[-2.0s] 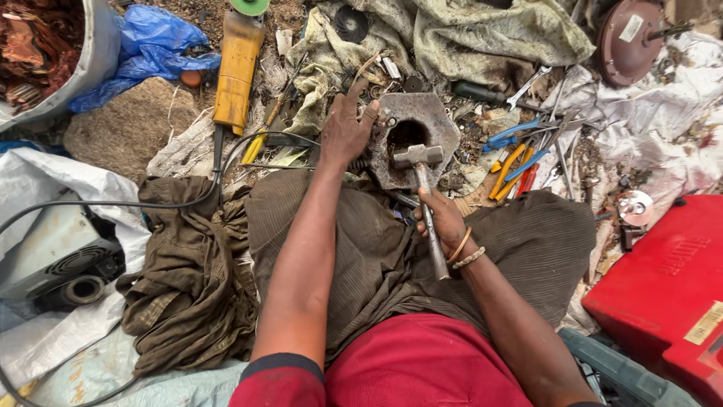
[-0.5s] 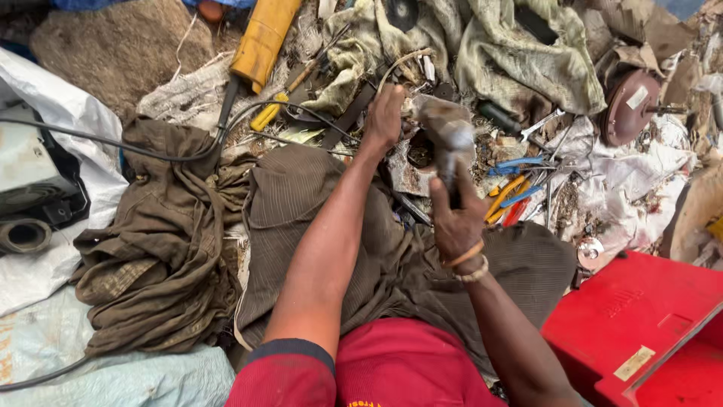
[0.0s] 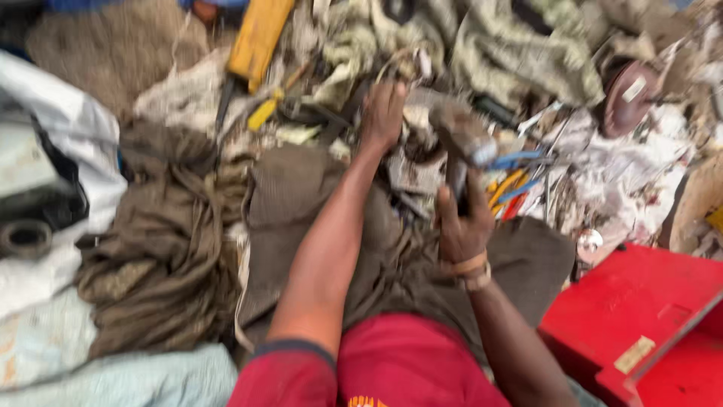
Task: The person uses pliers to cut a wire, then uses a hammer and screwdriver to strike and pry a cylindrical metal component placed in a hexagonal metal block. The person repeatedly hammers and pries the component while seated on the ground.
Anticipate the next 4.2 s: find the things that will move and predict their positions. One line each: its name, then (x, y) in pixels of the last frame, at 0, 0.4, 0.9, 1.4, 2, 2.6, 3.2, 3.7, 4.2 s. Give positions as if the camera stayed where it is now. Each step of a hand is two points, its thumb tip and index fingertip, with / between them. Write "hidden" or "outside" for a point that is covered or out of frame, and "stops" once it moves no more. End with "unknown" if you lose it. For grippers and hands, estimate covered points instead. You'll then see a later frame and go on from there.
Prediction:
metal-handled hammer: (461, 158) (475, 236) (487, 241) (493, 224) (454, 214) (471, 202) stops
long orange-handled screwdriver: (517, 199) (517, 199) (517, 199) (517, 199) (517, 199) (517, 199) (529, 188) (589, 243) (550, 271)
small metal component with a thin cable: (415, 104) (419, 132) (422, 172) (428, 167) (428, 160) (425, 168) (429, 167) (423, 165) (438, 169)
left hand: (405, 83)/(402, 92) (401, 141)/(424, 110) (413, 191)/(431, 147) (416, 187)/(428, 136) (416, 186)/(429, 137) (412, 191)/(426, 143) (421, 189)/(434, 153) (418, 188)/(427, 154) (443, 190)/(444, 152)
right hand: (444, 194)/(458, 171) (462, 249)/(463, 234) (469, 258)/(474, 238) (460, 241)/(471, 223) (442, 229)/(440, 218) (470, 191)/(459, 188) (490, 199)/(490, 192) (576, 239)/(583, 241) (549, 297)/(556, 281)

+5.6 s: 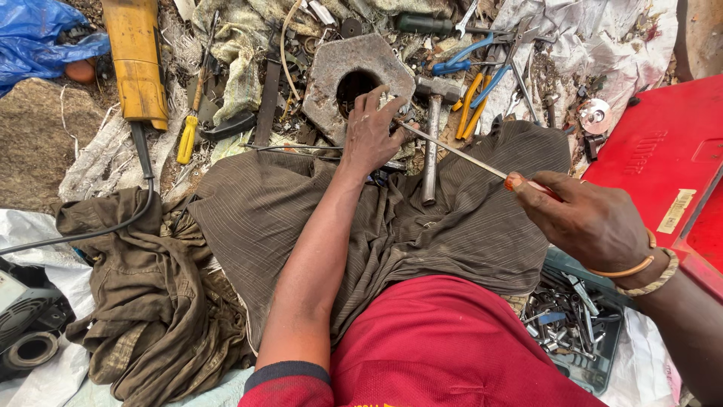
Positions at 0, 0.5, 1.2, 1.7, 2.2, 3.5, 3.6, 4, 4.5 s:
metal-handled hammer: (434, 130) (434, 130) (434, 130) (434, 130) (434, 130) (437, 122) (450, 125) (427, 137) (683, 133)
long orange-handled screwdriver: (491, 171) (490, 163) (489, 169) (533, 117) (498, 63) (492, 71) stops
small metal component with a thin cable: (392, 116) (392, 115) (391, 120) (390, 117) (374, 130) (381, 120) (379, 124) (379, 113) (387, 109)
left hand: (406, 132)/(402, 100) (402, 140)/(399, 96) (397, 146)/(393, 101) (396, 140)/(376, 79) (391, 155)/(368, 109) (371, 148)/(365, 132) (369, 148)/(359, 132) (369, 144)/(369, 129) (384, 132)/(378, 125)
right hand: (526, 208)/(511, 183) (522, 178)/(520, 166) (535, 211)/(522, 180) (541, 155)/(550, 128) (490, 83)/(501, 58) (415, 129)/(423, 120) (423, 150)/(437, 122) (408, 172)/(428, 134) (684, 110)/(698, 89)

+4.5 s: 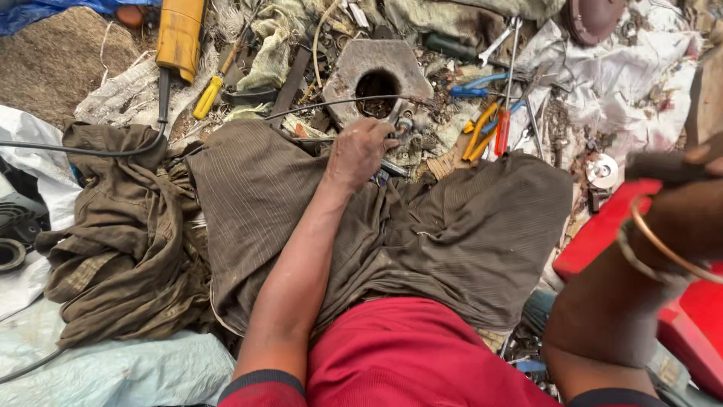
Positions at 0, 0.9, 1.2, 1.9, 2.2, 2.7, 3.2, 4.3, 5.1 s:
metal-handled hammer: (676, 167) (563, 119) (536, 98) (470, 102) (495, 89) (551, 60) (436, 123) hidden (471, 130)
left hand: (394, 138)/(391, 131) (387, 144)/(387, 134) (385, 149)/(386, 136) (380, 151)/(381, 143) (388, 157)/(387, 144) (387, 156)/(380, 151) (380, 152)/(378, 148) (389, 154)/(387, 145) (340, 115)/(332, 94)
right hand: (678, 144)/(695, 131) (484, 152)/(493, 141) (486, 163)/(493, 170) (445, 165)/(442, 167) (674, 103)/(683, 91) (479, 146)/(492, 148) (418, 182)/(429, 184) (619, 115)/(625, 120) (439, 163)/(445, 166)

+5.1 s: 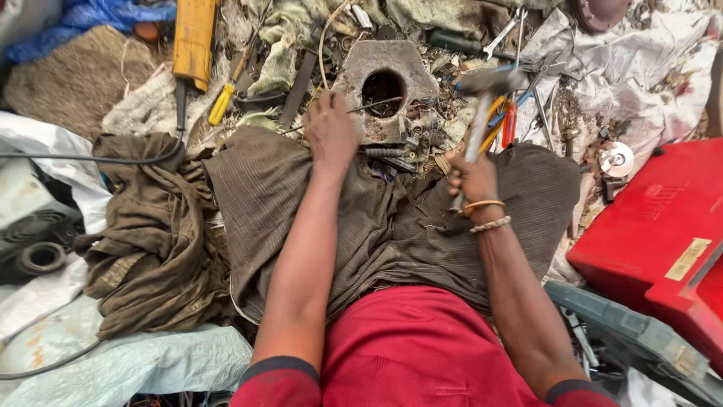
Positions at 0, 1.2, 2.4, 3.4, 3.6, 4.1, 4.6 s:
metal-handled hammer: (479, 122) (439, 165) stops
loop of black wire: hidden (432, 203) (406, 227) (219, 290) outside outside hidden
left hand: (348, 113)/(340, 93) (425, 232)/(426, 227) (397, 211)/(398, 201) (210, 282)/(190, 278) (269, 275)/(254, 265) (229, 197)/(247, 186) (240, 218)/(267, 204)
right hand: (449, 156)/(454, 159) (443, 192)/(440, 173) (444, 206)/(429, 193) (413, 204)/(410, 191) (389, 235)/(393, 211) (396, 264)/(400, 230) (397, 270)/(385, 232)

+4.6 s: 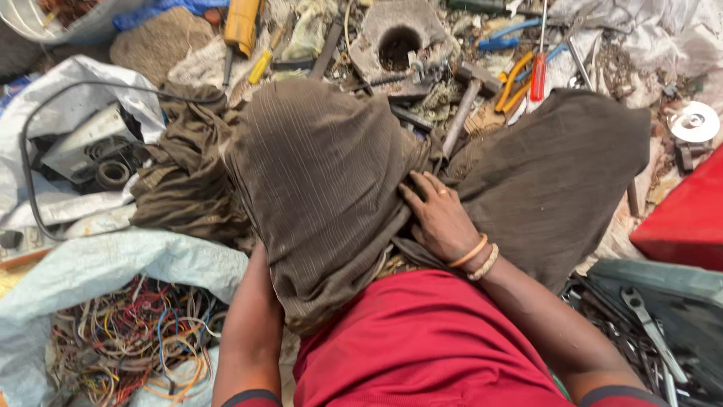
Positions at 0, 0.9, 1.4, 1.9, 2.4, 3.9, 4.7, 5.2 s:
metal-handled hammer: (464, 105) (464, 105) (464, 105) (464, 105) (464, 105) (473, 114) (441, 80) (486, 62)
small metal component with a thin cable: (424, 68) (424, 68) (419, 73) (435, 86) (438, 83) (415, 82) (429, 90) (439, 90)
left hand: (272, 171)/(300, 166) (261, 294)/(234, 285) (416, 104)/(408, 71) (422, 125)/(427, 90) (430, 114)/(422, 65) (428, 105)/(421, 62) (420, 60)/(422, 85) (426, 62)/(426, 84)
right hand: (415, 228)/(402, 184) (374, 251)/(369, 247) (458, 105)/(463, 105) (442, 101)/(457, 93) (446, 102)/(459, 82) (466, 121)/(470, 122) (439, 125)/(472, 96) (461, 119)/(464, 129)

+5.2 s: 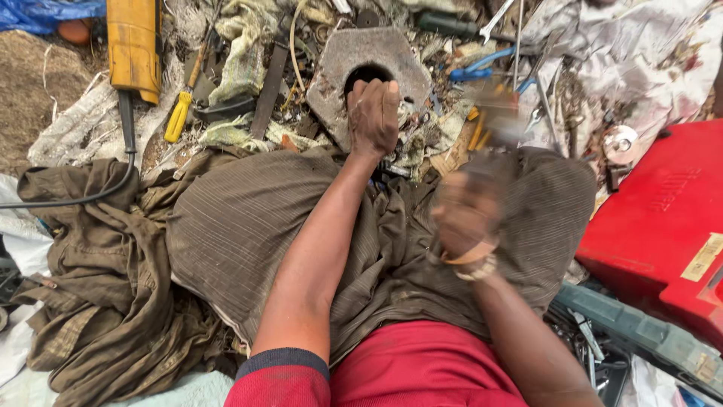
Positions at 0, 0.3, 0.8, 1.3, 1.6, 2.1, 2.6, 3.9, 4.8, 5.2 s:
metal-handled hammer: (491, 147) (475, 151) (435, 173) (420, 201) stops
small metal component with a thin cable: (404, 116) (401, 122) (388, 121) (386, 116) (396, 123) (410, 115) (384, 133) hidden (388, 123) (384, 127)
flat dark steel chisel: (270, 90) (270, 90) (275, 62) (247, 43) (265, 73) (330, 59) (317, 79) (417, 141) (417, 145) (407, 136)
left hand: (391, 89)/(388, 107) (395, 90)/(389, 103) (271, 75)/(253, 55) (243, 33)/(219, 26) (251, 40)/(233, 23) (345, 43)/(342, 46) (337, 57)/(342, 52) (458, 123)/(437, 138) (481, 127)/(458, 118) (472, 117)/(450, 122)
right hand: (446, 177)/(446, 181) (459, 159)/(459, 147) (423, 156)/(421, 157) (361, 125)/(410, 98) (380, 148)/(402, 92) (392, 130)/(449, 88) (378, 153)/(374, 106) (398, 138)/(396, 109) (464, 97)/(425, 97) (445, 107)/(419, 93)

